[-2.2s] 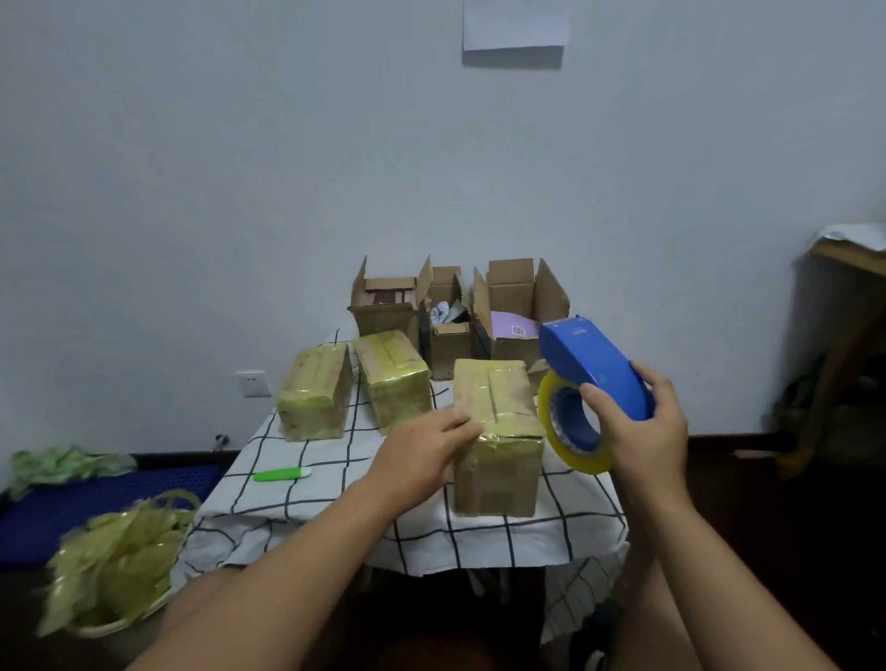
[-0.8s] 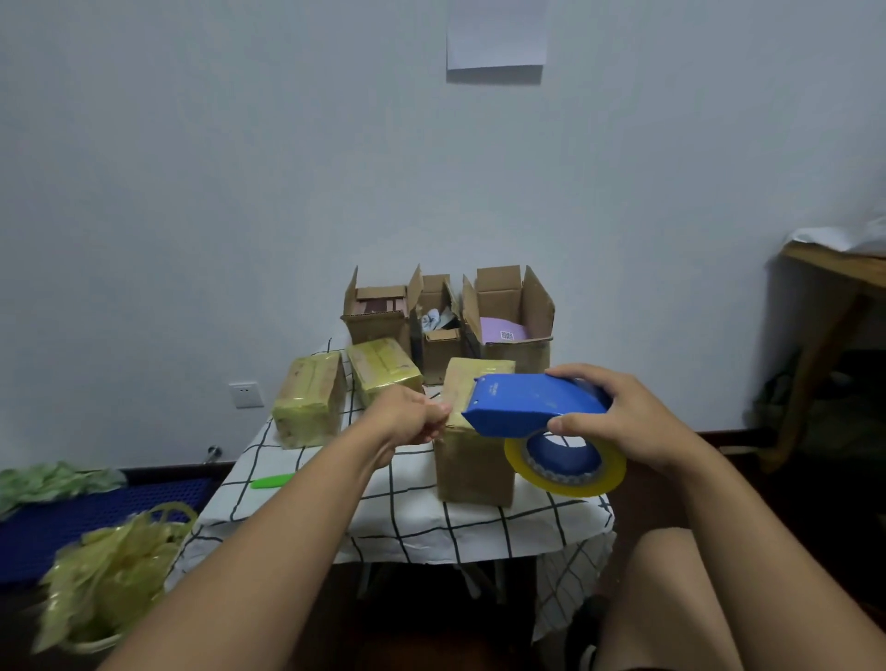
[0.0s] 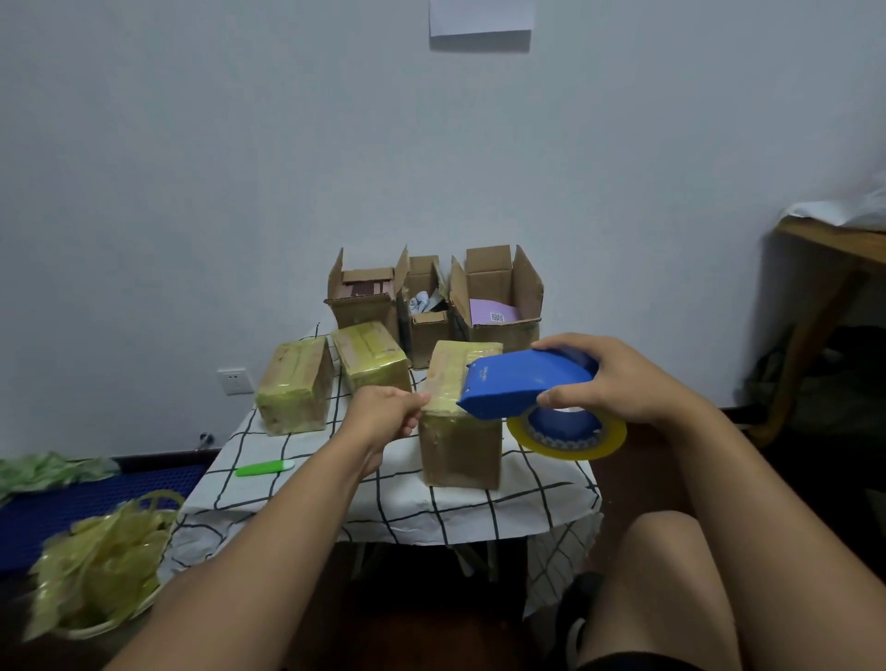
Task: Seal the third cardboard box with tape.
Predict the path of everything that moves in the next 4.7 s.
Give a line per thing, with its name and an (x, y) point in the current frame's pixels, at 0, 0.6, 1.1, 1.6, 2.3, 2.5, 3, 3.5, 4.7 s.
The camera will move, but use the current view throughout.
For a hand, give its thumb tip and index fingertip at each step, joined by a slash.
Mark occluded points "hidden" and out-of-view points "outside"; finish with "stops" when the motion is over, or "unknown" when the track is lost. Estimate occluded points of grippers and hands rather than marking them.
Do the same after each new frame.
blue tape dispenser with yellow tape roll: (540, 394) (532, 403) (532, 400) (524, 396) (521, 409) (515, 407) (513, 408) (504, 409) (503, 409)
taped cardboard box with white label: (461, 422) (461, 422) (461, 422) (461, 422) (446, 436) (438, 434) stops
left hand: (426, 399)/(424, 407) (417, 400)/(415, 410) (419, 396)/(418, 414) (410, 410)/(413, 418) (410, 406)/(422, 413) (404, 396)/(412, 410) (401, 402)/(406, 415) (392, 396)/(398, 408) (389, 391)/(392, 410)
right hand: (542, 395)/(528, 347) (521, 403)/(514, 357) (524, 399)/(514, 353) (519, 403)/(508, 351) (511, 407)/(500, 365) (500, 404)/(493, 362) (499, 402)/(496, 360) (488, 402)/(485, 361) (487, 401)/(486, 360)

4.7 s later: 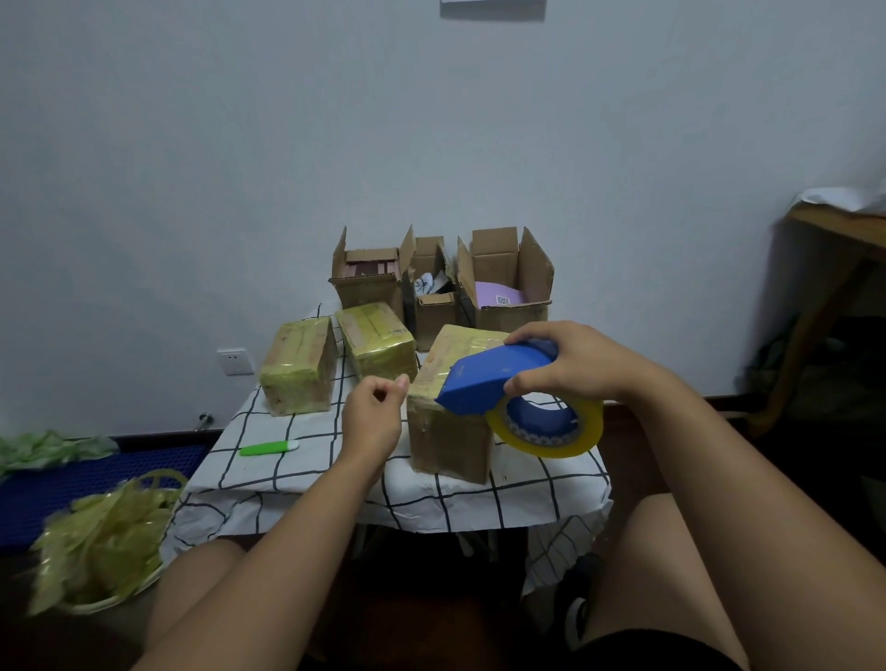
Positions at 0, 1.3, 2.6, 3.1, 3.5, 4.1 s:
blue tape dispenser with yellow tape roll: (518, 390) (522, 389) (574, 395) (576, 396) (600, 397) (604, 407)
taped cardboard box with white label: (448, 416) (454, 414) (474, 398) (475, 384) (479, 385) (480, 378)
left hand: (400, 372)/(402, 390) (433, 425)/(434, 391) (450, 422)/(467, 391) (484, 427)/(492, 388) (486, 419)/(488, 397) (479, 434)/(504, 392)
right hand: (503, 382)/(500, 341) (510, 387)/(505, 342) (571, 396)/(558, 354) (575, 392)/(560, 353) (604, 401)/(593, 356) (612, 413)/(600, 368)

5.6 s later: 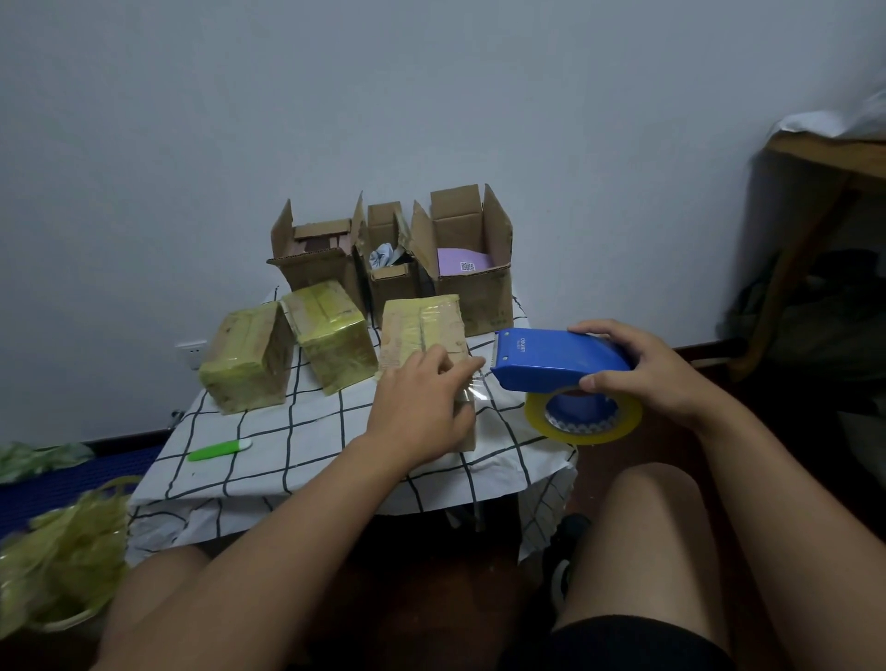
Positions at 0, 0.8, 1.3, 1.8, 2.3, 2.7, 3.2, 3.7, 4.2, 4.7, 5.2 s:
blue tape dispenser with yellow tape roll: (565, 376) (548, 372) (535, 379) (506, 359) stops
taped cardboard box with white label: (428, 356) (428, 359) (428, 355) (428, 370) (430, 370) (431, 371) (428, 367) (428, 367) (429, 368) (427, 366) (428, 378)
left hand: (470, 393)/(479, 345) (464, 399)/(472, 350) (462, 410)/(467, 352) (461, 361)/(469, 354) (445, 392)/(479, 375) (474, 385)/(476, 377) (476, 381)/(475, 373) (474, 382)/(472, 338) (477, 378)/(467, 340) (473, 388)/(464, 354) (441, 376)/(447, 361)
right hand: (581, 382)/(568, 335) (544, 376)/(522, 332) (526, 380)/(523, 338) (499, 355)/(534, 330) (500, 363)/(538, 338) (502, 365)/(538, 339) stops

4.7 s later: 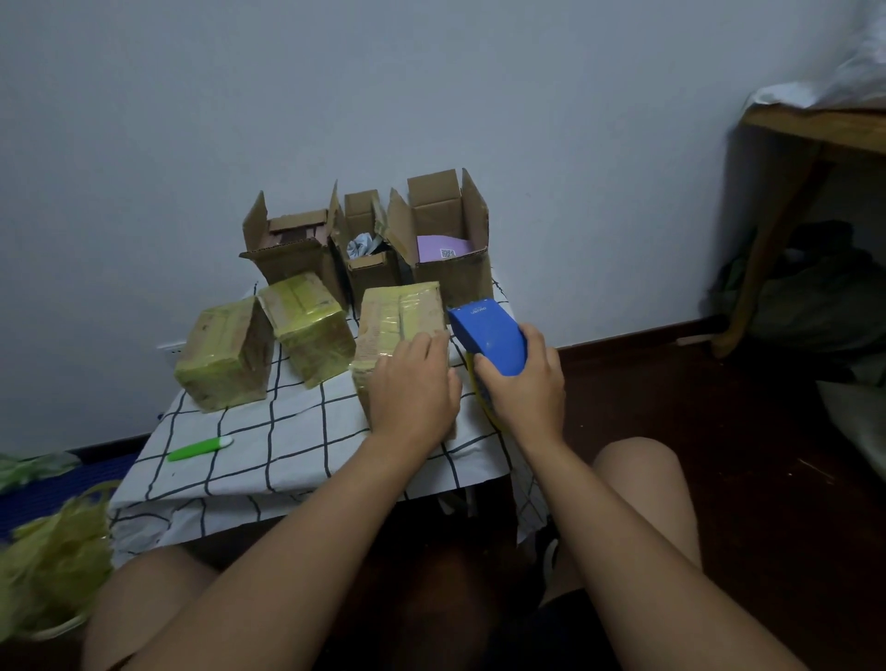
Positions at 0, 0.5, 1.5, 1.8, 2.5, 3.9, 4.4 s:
left hand: (450, 373)/(440, 339) (417, 361)/(424, 346) (439, 370)/(431, 355) (433, 370)/(429, 341) (425, 380)/(425, 349) (398, 376)/(403, 345) (411, 396)/(409, 344)

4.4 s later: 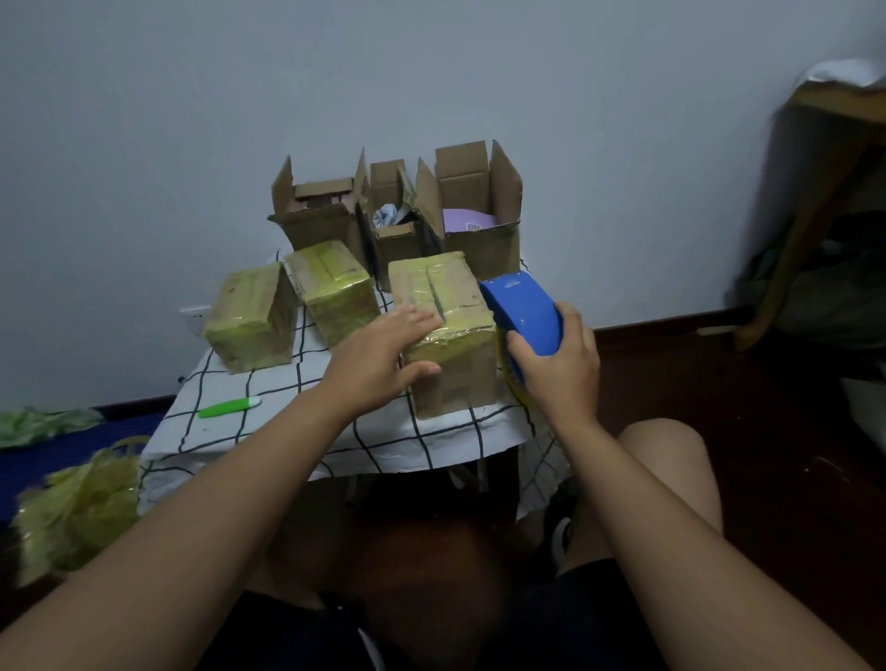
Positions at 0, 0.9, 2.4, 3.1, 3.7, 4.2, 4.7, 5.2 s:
taped cardboard box with white label: (444, 333) (444, 332) (439, 333) (440, 325) (438, 324) (406, 352) (372, 355) (368, 361)
left hand: (441, 365)/(440, 313) (426, 351)/(424, 303) (426, 336)/(424, 319) (456, 329)/(449, 335) (472, 332)/(466, 337) (390, 357)/(398, 305) (462, 336)/(458, 320) (445, 326)/(441, 312)

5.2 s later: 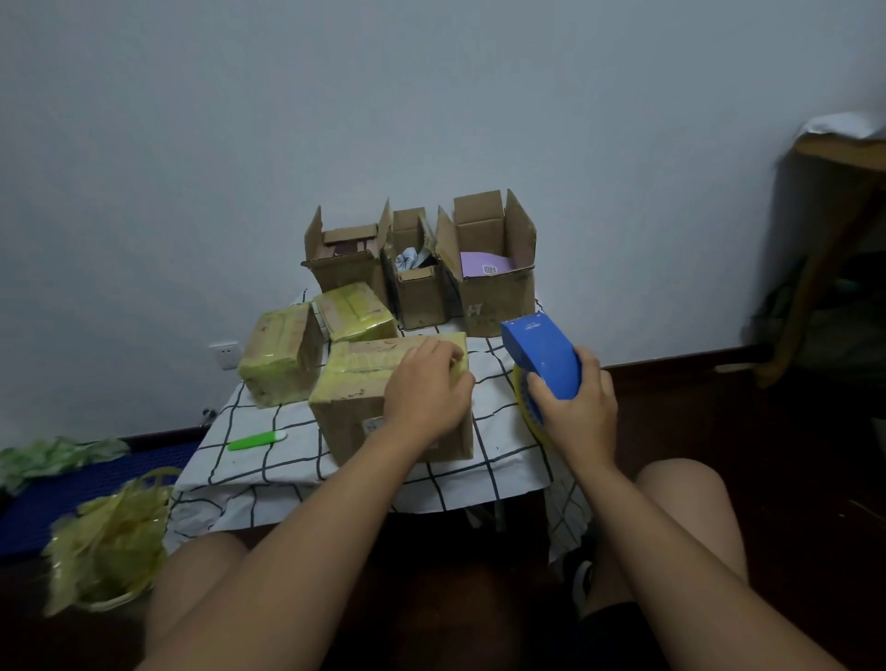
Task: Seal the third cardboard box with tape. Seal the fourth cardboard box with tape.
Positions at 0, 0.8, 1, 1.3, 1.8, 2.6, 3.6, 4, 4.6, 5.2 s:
blue tape dispenser with yellow tape roll: (541, 365) (538, 365) (536, 365) (532, 365) (484, 350) (441, 371) (339, 249) (316, 199) (316, 202) (334, 201)
taped cardboard box with white label: (392, 398) (393, 398) (393, 399) (394, 400) (314, 389) (328, 417) (154, 242) (216, 231) (277, 265) (263, 250)
left hand: (465, 366)/(460, 352) (431, 418)/(421, 359) (422, 407)/(419, 356) (399, 410)/(394, 358) (332, 389)/(308, 357) (303, 469)/(311, 395) (193, 283)/(142, 228) (241, 248)/(218, 215) (307, 276)/(294, 261) (291, 246)/(292, 235)
right hand: (534, 376)/(571, 346) (532, 374)/(570, 346) (529, 369)/(565, 342) (524, 368)/(560, 341) (475, 353)/(511, 322) (434, 375)/(471, 339) (325, 247)/(363, 212) (305, 197)/(334, 169) (308, 204)/(335, 175) (325, 198)/(356, 171)

